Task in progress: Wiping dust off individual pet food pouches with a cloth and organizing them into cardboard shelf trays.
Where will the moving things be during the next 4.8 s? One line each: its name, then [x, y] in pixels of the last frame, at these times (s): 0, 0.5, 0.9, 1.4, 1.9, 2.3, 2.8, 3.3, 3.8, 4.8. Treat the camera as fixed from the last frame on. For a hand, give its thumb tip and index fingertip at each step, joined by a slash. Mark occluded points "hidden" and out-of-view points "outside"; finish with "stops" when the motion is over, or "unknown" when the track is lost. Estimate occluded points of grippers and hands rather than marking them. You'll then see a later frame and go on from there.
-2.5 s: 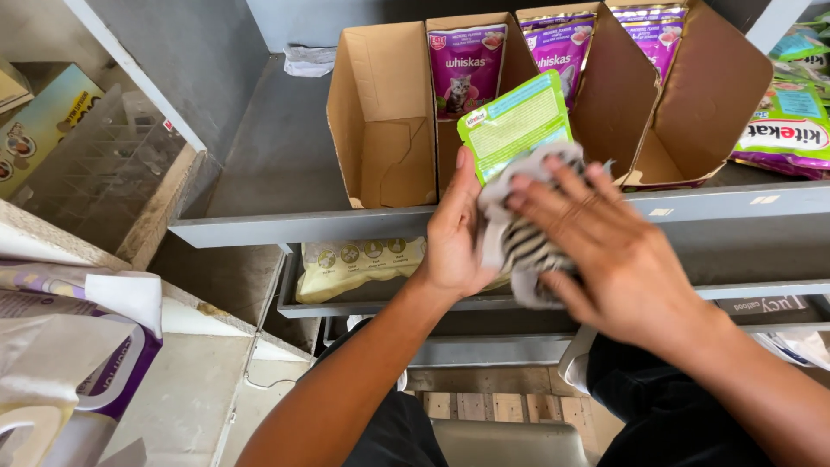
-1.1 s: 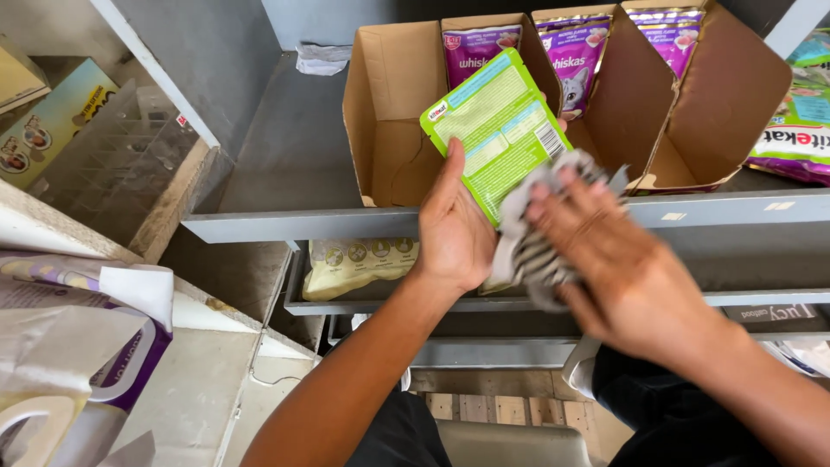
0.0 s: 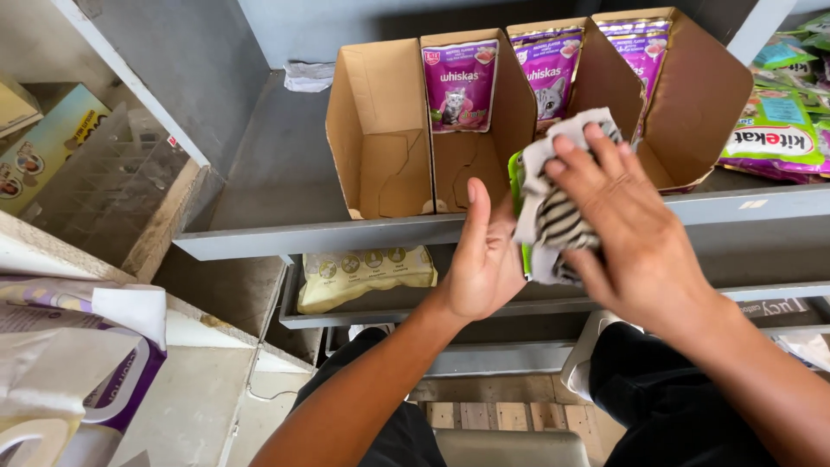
striped grey cloth: [560, 208] [535, 235] [651, 224] [706, 219] [695, 227] [612, 216] [589, 213] [572, 229] [562, 230] [571, 225]
green Kitekat Junior pouch: [521, 195] [538, 150] [620, 126] [646, 121] [659, 120] outside outside outside outside outside
left hand: [473, 183]/[565, 164] [437, 179]/[540, 160] [533, 191]/[534, 95] [605, 160]/[628, 70] [660, 83]/outside unknown
right hand: [567, 255]/[547, 173] [548, 285]/[519, 207] [623, 222]/[626, 187] [678, 216]/[681, 167] [663, 226]/[665, 203] [591, 232]/[600, 177] [577, 244]/[577, 187] [571, 242]/[556, 203] [575, 229]/[556, 211] [581, 234]/[558, 204]

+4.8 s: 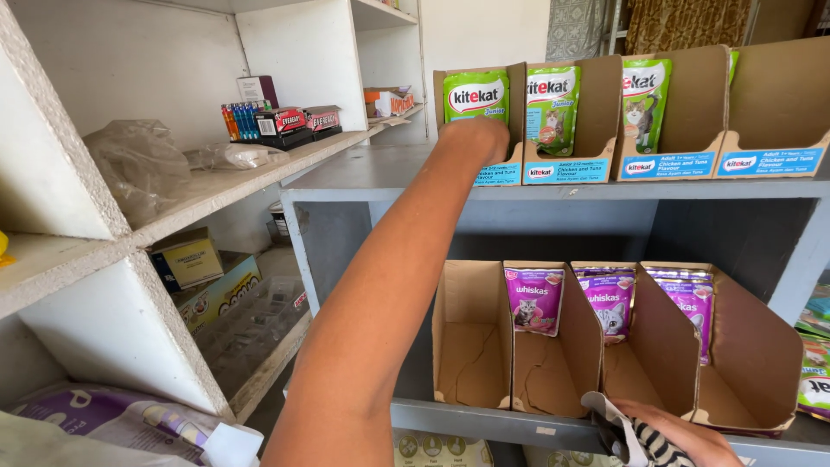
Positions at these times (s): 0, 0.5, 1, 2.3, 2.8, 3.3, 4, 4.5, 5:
striped grey cloth: [633, 433] outside outside hidden hidden outside outside outside [762, 425]
green Kitekat Junior pouch: [816, 379] [816, 379] [816, 379] [816, 379] [816, 379] [797, 407] [829, 420] [777, 337] [604, 379]
left hand: [482, 151]/[483, 157] [509, 97]/[496, 108] outside outside outside [826, 362]/outside outside [747, 323]/[759, 290] [568, 374]/[601, 363]
right hand: [645, 446]/[617, 408] outside/[626, 429] outside unknown

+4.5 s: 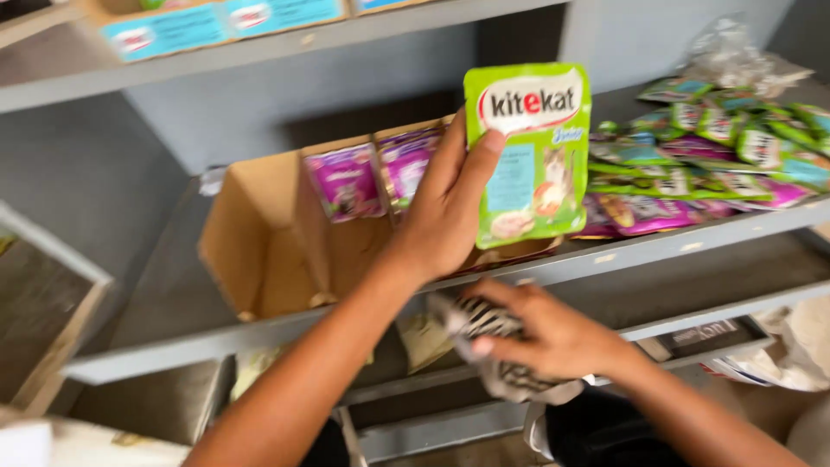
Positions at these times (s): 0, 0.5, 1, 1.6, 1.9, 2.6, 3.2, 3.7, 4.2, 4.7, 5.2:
striped grey cloth: [499, 344] [536, 242] [425, 278] [412, 284] [418, 281] [398, 279] [407, 282] [408, 280] [394, 327] [410, 294] [404, 302]
green Kitekat Junior pouch: [529, 153] [402, 243] [402, 231] [397, 237] [390, 240] [386, 242] [382, 244] [377, 250] [402, 244] [391, 248] [399, 238]
left hand: [493, 145]/[510, 107] [364, 249]/[399, 227] [352, 254]/[427, 241] [338, 262]/[418, 234] [343, 265]/[415, 237] [338, 267]/[410, 251] [333, 268]/[409, 240] [327, 269]/[399, 240] [333, 268]/[397, 252] [344, 270]/[410, 243] [335, 269]/[399, 251]
right hand: [478, 345]/[465, 305] [570, 240]/[542, 212] [422, 324]/[412, 255] [410, 317]/[408, 256] [418, 311]/[410, 250] [404, 315]/[386, 249] [410, 314]/[399, 247] [419, 316]/[394, 250] [411, 366]/[370, 301] [420, 322]/[398, 256] [419, 329]/[392, 265]

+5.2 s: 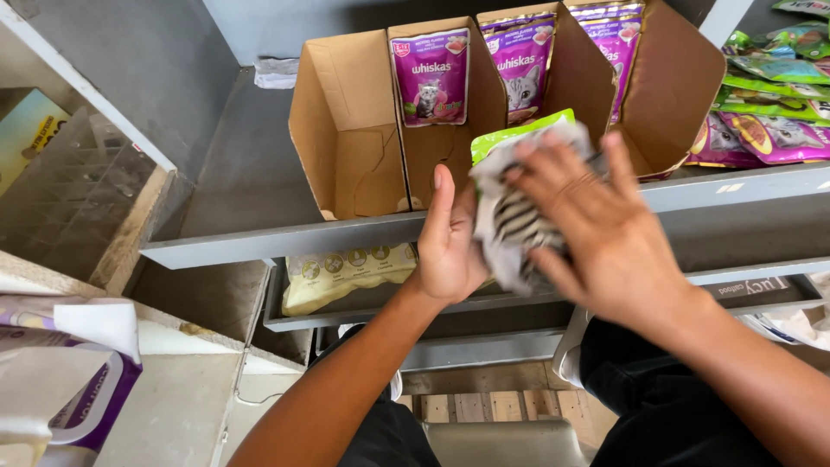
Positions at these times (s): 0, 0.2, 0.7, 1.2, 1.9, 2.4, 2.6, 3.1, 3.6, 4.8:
striped grey cloth: [521, 218] [512, 243] [527, 210] [506, 236] [503, 240] [521, 202] [518, 217] [506, 243] [524, 209] [500, 258]
green Kitekat Junior pouch: [519, 143] [525, 149] [492, 182] [509, 156] [519, 141] [491, 140] [508, 144] [532, 149] [496, 158] [499, 158]
left hand: [439, 174]/[519, 157] [436, 172]/[519, 171] [445, 167]/[521, 142] [453, 164]/[515, 133] [463, 177]/[510, 175] [442, 170]/[531, 158] [445, 171]/[529, 162] [438, 170]/[535, 170] [433, 165]/[516, 150] [449, 159]/[521, 147]
right hand: [531, 250]/[518, 172] [516, 282]/[497, 200] [529, 242]/[521, 165] [519, 268]/[497, 196] [521, 288]/[480, 210] [520, 242]/[514, 156] [526, 262]/[502, 178] [512, 288]/[485, 207] [531, 238]/[517, 159] [515, 296]/[478, 222]

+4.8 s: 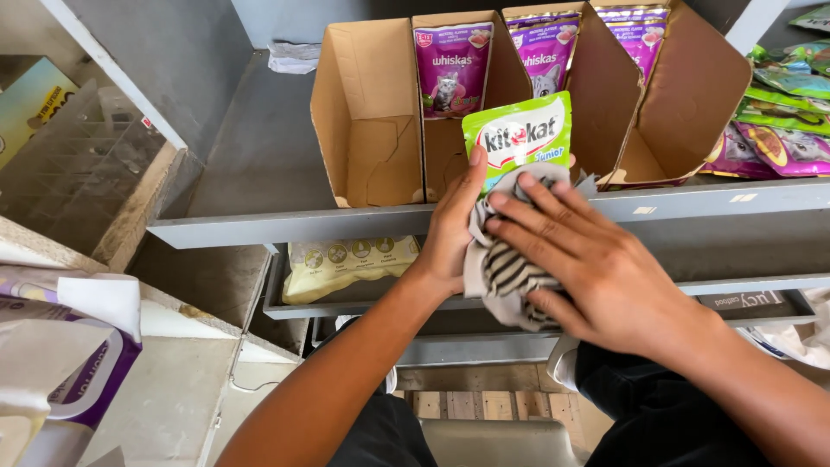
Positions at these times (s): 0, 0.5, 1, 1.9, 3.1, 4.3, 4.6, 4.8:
striped grey cloth: [516, 254] [538, 211] [520, 244] [514, 246] [525, 214] [553, 194] [529, 210] [519, 241]
green Kitekat Junior pouch: [521, 153] [517, 154] [537, 150] [541, 150] [526, 135] [503, 141] [499, 136] [516, 137]
left hand: [471, 151]/[544, 144] [479, 157]/[538, 144] [445, 152]/[544, 161] [454, 154]/[547, 164] [465, 154]/[528, 143] [458, 145]/[516, 135] [456, 145]/[514, 133] [469, 154]/[520, 143]
right hand: [528, 294]/[497, 217] [541, 248]/[533, 167] [534, 282]/[500, 215] [532, 288]/[495, 212] [537, 259]/[523, 177] [563, 231]/[555, 151] [548, 247]/[529, 169] [528, 289]/[499, 211]

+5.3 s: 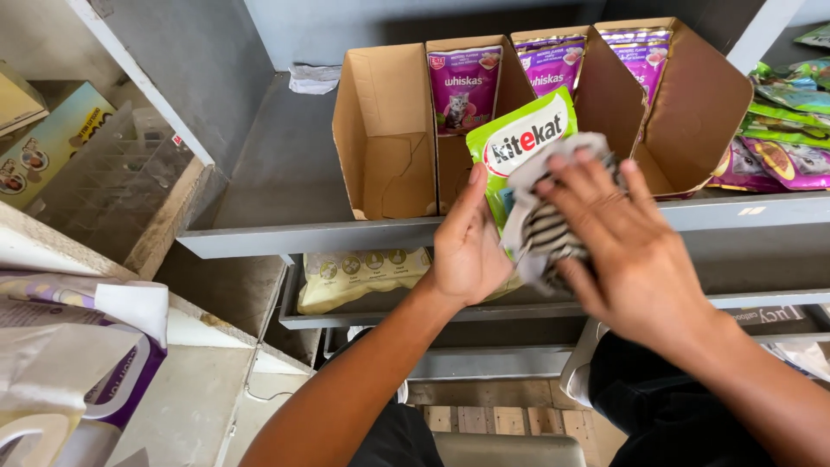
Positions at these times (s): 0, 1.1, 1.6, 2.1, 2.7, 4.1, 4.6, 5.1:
striped grey cloth: [551, 218] [532, 238] [535, 236] [533, 238] [533, 239] [533, 242] [523, 250] [542, 229]
green Kitekat Junior pouch: [525, 156] [532, 145] [525, 147] [521, 146] [510, 150] [499, 150] stops
left hand: [478, 175]/[531, 151] [450, 167]/[543, 158] [444, 166]/[533, 156] [447, 161]/[534, 146] [460, 169]/[512, 144] [449, 155]/[525, 130] [446, 156]/[517, 127] [449, 154]/[517, 127]
right hand: [565, 261]/[547, 181] [537, 279]/[527, 204] [547, 279]/[524, 204] [544, 288]/[520, 213] [543, 287]/[525, 211] [553, 287]/[521, 216] [548, 295]/[516, 227] [562, 263]/[537, 198]

